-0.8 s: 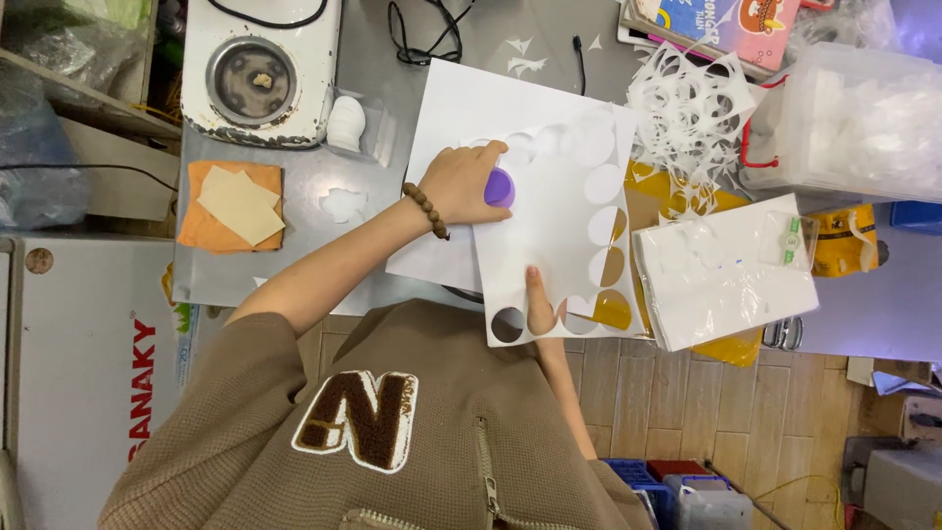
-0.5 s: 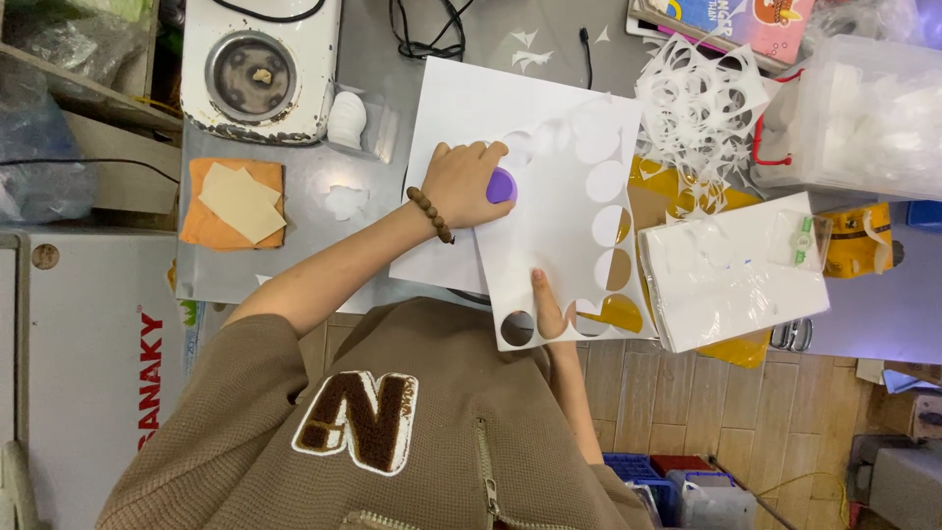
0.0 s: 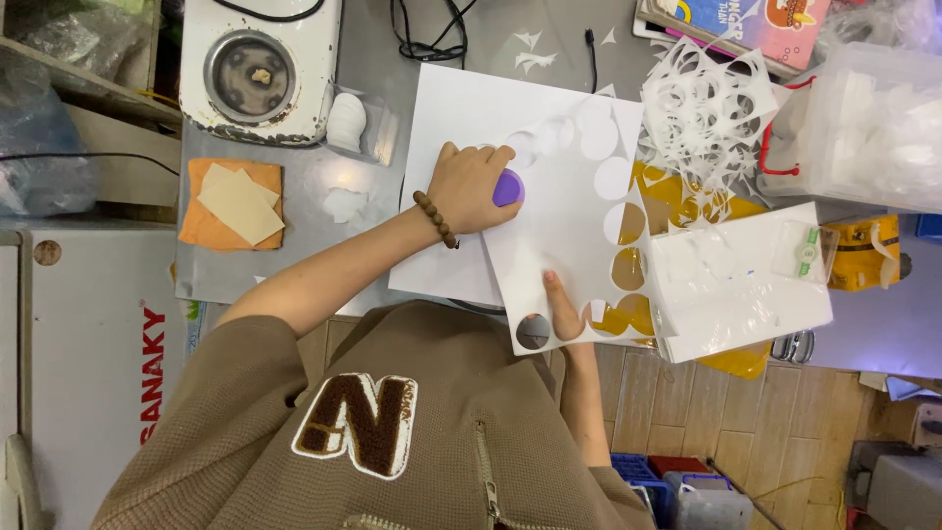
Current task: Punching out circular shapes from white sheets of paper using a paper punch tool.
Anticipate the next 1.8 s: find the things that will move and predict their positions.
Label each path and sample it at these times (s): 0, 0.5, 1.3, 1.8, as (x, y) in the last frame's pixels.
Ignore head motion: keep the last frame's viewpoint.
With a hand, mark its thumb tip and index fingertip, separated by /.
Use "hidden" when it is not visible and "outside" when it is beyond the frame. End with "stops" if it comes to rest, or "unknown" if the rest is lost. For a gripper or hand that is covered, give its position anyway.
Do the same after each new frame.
white paper sheet with circular holes: (564, 228) (555, 233) (536, 186) (535, 188)
left hand: (514, 204)/(508, 162) (505, 213)/(497, 181) (504, 208)/(492, 150) (502, 203)/(489, 151)
right hand: (546, 272)/(534, 270) (539, 278)/(529, 275) (526, 231)/(521, 232) (525, 234)/(530, 228)

